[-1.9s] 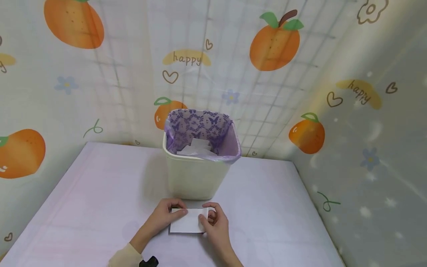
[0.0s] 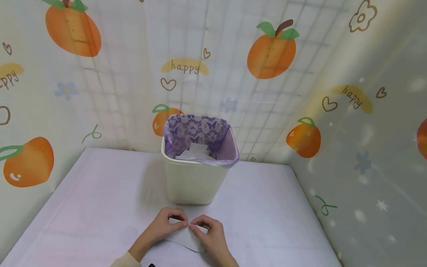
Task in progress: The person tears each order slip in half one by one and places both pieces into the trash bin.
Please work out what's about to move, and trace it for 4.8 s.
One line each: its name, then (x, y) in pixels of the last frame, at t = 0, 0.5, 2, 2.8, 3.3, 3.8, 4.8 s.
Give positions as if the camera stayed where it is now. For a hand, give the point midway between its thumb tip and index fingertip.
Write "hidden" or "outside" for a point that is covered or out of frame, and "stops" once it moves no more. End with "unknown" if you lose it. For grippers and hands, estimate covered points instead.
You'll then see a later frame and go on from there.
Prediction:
white paper order slip: (186, 237) (189, 234) (198, 209) (199, 184) (202, 158) (204, 136) (208, 118)
left hand: (203, 220) (206, 217) (216, 193) (214, 169) (218, 144) (221, 121) (219, 114)
right hand: (204, 221) (207, 218) (217, 195) (219, 171) (222, 146) (224, 124) (228, 106)

